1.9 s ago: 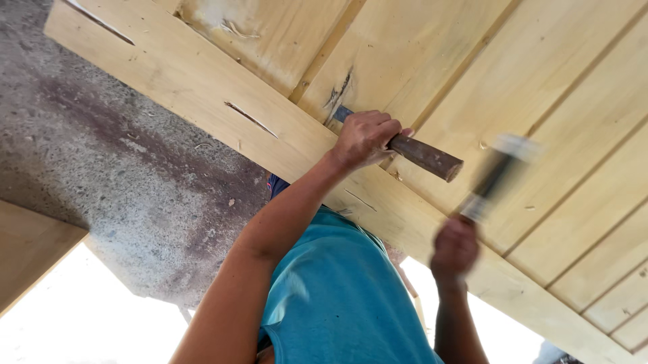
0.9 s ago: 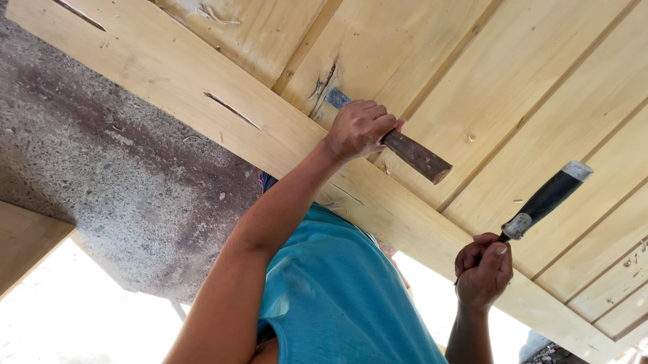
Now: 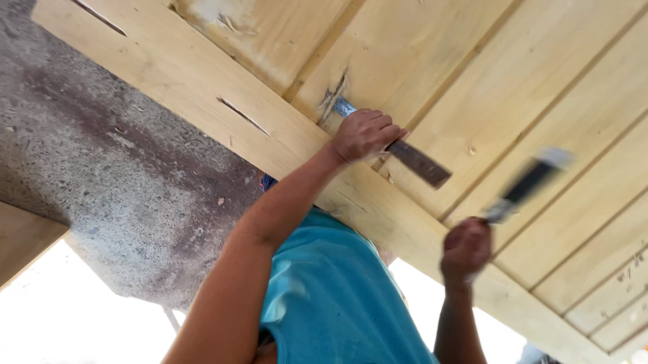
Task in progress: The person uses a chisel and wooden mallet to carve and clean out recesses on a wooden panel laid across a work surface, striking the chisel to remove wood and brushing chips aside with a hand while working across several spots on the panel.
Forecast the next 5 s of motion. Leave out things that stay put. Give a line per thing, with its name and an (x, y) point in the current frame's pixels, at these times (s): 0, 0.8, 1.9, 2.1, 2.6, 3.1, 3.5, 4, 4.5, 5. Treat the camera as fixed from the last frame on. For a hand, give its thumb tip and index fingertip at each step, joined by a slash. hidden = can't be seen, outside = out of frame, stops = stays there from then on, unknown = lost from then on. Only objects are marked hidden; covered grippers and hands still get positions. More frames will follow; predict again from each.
wide chisel with brown wooden handle: (395, 147) (408, 135) (417, 128) (414, 122) (412, 108) (411, 99) (341, 136) (261, 72) (253, 85) (276, 98)
black-handled chisel with metal cap: (503, 207) (526, 227) (524, 208) (525, 211) (481, 150) (562, 174) (485, 188) (503, 190) (487, 174) (377, 73)
left hand: (404, 136)/(390, 137) (416, 123)/(405, 124) (427, 119)/(415, 117) (427, 108)/(408, 112) (425, 92)/(402, 102) (408, 96)/(403, 94) (344, 128)/(337, 120) (295, 75)/(277, 61) (300, 103)/(281, 85) (312, 104)/(295, 86)
right hand: (476, 220)/(461, 221) (507, 250)/(486, 249) (506, 224)/(485, 228) (502, 231)/(481, 233) (472, 182)/(467, 181) (520, 192)/(499, 197) (470, 207)/(457, 211) (486, 207)/(471, 212) (466, 194)/(454, 199) (398, 124)/(404, 100)

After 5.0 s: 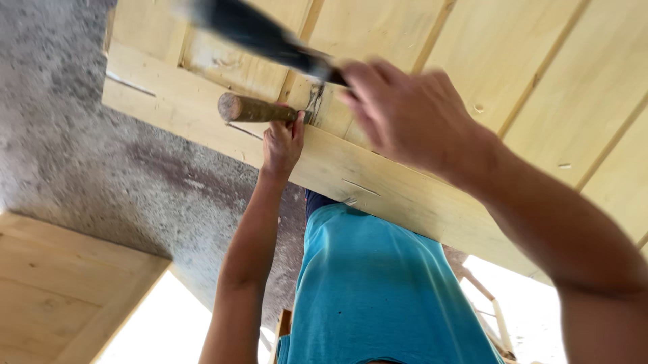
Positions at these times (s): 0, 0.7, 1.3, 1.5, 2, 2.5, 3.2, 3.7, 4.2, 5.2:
wide chisel with brown wooden handle: (271, 112) (266, 105) (245, 117) (249, 108) (265, 80) (264, 79) (262, 80) (262, 80) (260, 85) (319, 110)
black-handled chisel with metal cap: (309, 63) (83, 33) (234, 55) (321, 55) (478, 138) (473, 136) (419, 120) (280, 9) (375, 64) (482, 126)
left hand: (304, 109)/(285, 98) (302, 104)/(278, 93) (286, 110)/(272, 103) (288, 117)/(272, 101) (283, 63)/(284, 81) (284, 69)/(281, 86) (284, 72)/(281, 89) (285, 73)/(283, 86) (283, 73)/(283, 87) (320, 108)/(336, 93)
right hand: (343, 100)/(344, 78) (211, 49)/(197, 37) (313, 84)/(296, 58) (363, 100)/(359, 88) (468, 168)/(466, 163) (465, 167)/(463, 162) (425, 149)/(426, 143) (327, 51)/(313, 18) (225, 14)/outside (464, 156)/(462, 154)

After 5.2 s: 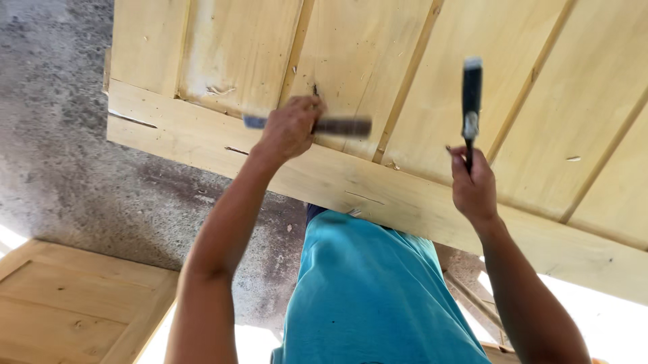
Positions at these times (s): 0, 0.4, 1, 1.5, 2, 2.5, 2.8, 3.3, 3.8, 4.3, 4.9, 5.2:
wide chisel with brown wooden handle: (310, 124) (268, 101) (372, 157) (263, 97) (263, 113) (253, 120) (249, 143) (292, 107) (375, 196) (344, 177) (350, 196) (327, 188)
black-handled chisel with metal cap: (470, 123) (501, 167) (478, 169) (449, 171) (437, 161) (223, 129) (299, 61) (444, 144) (454, 160) (429, 137) (374, 110) (374, 110)
left hand: (310, 122)/(324, 106) (275, 93)/(273, 89) (376, 160)/(377, 146) (294, 108)/(277, 94) (299, 121)/(284, 109) (298, 118)/(274, 107) (288, 154)/(277, 142) (295, 127)/(287, 124) (373, 205)/(367, 190) (353, 184)/(350, 148) (348, 189)/(355, 186) (318, 177)/(330, 162)
right hand: (456, 154)/(453, 152) (465, 193)/(462, 191) (466, 189)/(463, 185) (472, 189)/(470, 184) (466, 180)/(464, 174) (282, 128)/(254, 92) (346, 97)/(336, 68) (451, 167)/(456, 158) (458, 191)/(457, 190) (466, 184)/(477, 178) (357, 228)/(361, 195) (336, 213)/(336, 185)

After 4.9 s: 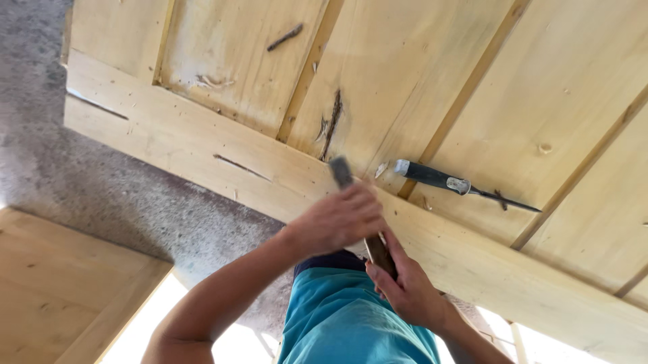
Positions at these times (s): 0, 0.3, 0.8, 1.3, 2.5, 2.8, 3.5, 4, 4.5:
wide chisel with brown wooden handle: (367, 227) (340, 215) (327, 214) (330, 213) (329, 197) (328, 188) (335, 189) (338, 186) (330, 176)
left hand: (366, 220)/(375, 218) (331, 200)/(348, 186) (339, 200)/(343, 182) (338, 202)/(348, 186) (337, 185)/(344, 176) (339, 180)/(344, 168) (341, 175)/(349, 162) (342, 171)/(349, 160) (340, 163)/(343, 149)
right hand: (370, 269)/(379, 225) (347, 248)/(350, 210) (323, 243)/(336, 209) (332, 245)/(344, 209) (333, 226)/(340, 191) (333, 213)/(342, 179) (344, 216)/(347, 180) (346, 217)/(348, 182) (331, 203)/(342, 168)

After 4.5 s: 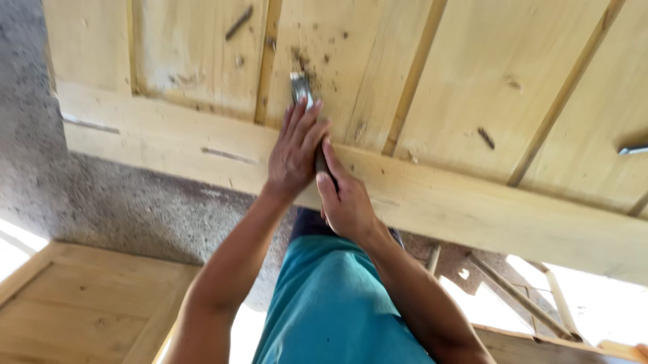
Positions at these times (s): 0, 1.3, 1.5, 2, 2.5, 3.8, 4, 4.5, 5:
wide chisel with brown wooden handle: (318, 152) (377, 89) (375, 80) (422, 159) (448, 114) outside outside outside (318, 5)
black-handled chisel with metal cap: (636, 151) (636, 151) (636, 151) outside outside (501, 68) stops
left hand: (325, 137)/(325, 122) (346, 147)/(333, 116) (284, 115)/(284, 109) (397, 164)/(396, 136) (431, 119)/(423, 109) (270, 106)/(270, 105) (226, 115)/(174, 89) (209, 116)/(179, 104) (217, 125)/(187, 103)
right hand: (323, 177)/(329, 141) (377, 111)/(375, 85) (396, 103)/(365, 78) (480, 152)/(453, 133) (627, 194)/(647, 177) outside outside outside outside/(316, 4)

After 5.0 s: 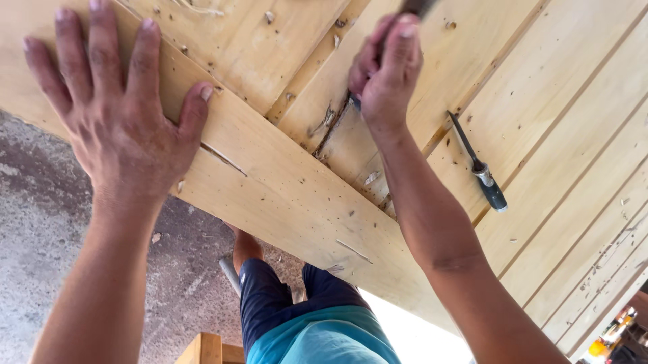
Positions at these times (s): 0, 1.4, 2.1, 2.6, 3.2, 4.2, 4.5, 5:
wide chisel with brown wooden handle: (393, 42) (434, 73) (399, 81) (340, 72) (427, 99) (406, 5) (367, 1) (303, 21)
left hand: (196, 94)/(148, 36) (204, 97)/(155, 37) (210, 103)/(162, 45) (208, 100)/(158, 43) (199, 86)/(164, 32) (157, 90)/(46, 59) (162, 97)/(54, 64) (172, 111)/(84, 68)
right hand: (417, 26)/(380, 37) (435, 84)/(394, 86) (421, 81)/(380, 83) (342, 86)/(311, 101) (450, 95)/(406, 88) outside/(381, 8) outside/(350, 14) (323, 26)/(299, 56)

